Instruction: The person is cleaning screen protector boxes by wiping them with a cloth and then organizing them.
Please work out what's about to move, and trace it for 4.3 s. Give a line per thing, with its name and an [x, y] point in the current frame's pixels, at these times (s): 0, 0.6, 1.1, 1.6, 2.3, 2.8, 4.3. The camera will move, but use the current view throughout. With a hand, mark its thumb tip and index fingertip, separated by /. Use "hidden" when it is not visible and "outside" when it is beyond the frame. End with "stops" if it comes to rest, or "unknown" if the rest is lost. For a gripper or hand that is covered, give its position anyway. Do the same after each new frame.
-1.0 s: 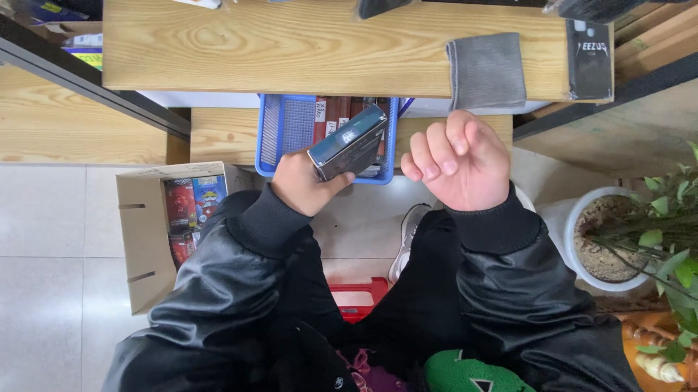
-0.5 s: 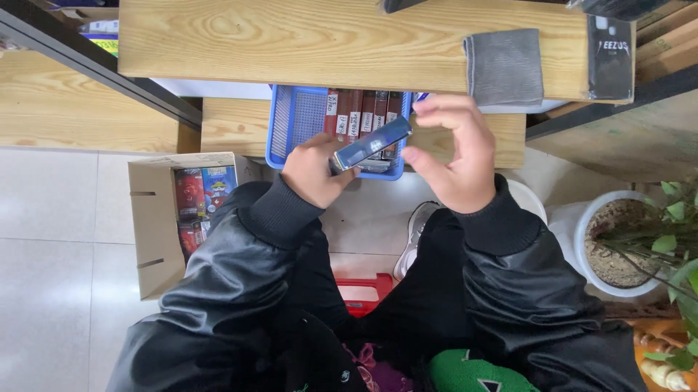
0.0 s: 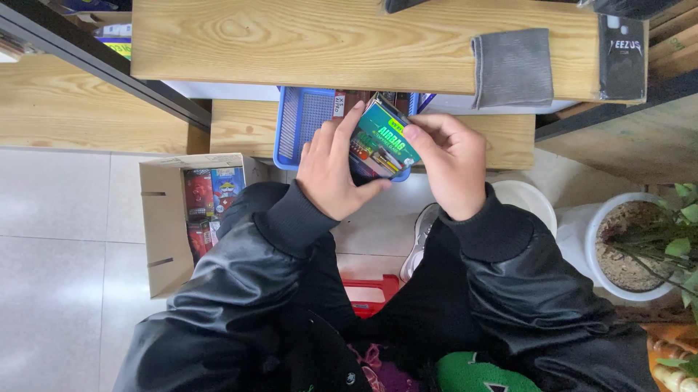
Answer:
blue Airbag screen protector box: [381, 139] [381, 150] [364, 141] [364, 133] [402, 91] [398, 78] [327, 34]
stack of screen protectors in white sleeves: hidden hidden [368, 133] [370, 122] hidden hidden [449, 59]
left hand: [386, 182]/[360, 103] [379, 182]/[365, 113] [369, 173]/[341, 93] [379, 177]/[321, 91] [346, 137]/[337, 119] [365, 91]/[350, 79] [337, 83]/[311, 52]
right hand: [407, 127]/[408, 120] [423, 126]/[412, 119] [395, 163]/[383, 157] [385, 156]/[399, 150] [472, 87]/[492, 89] [466, 59]/[445, 77] [481, 45]/[476, 48]

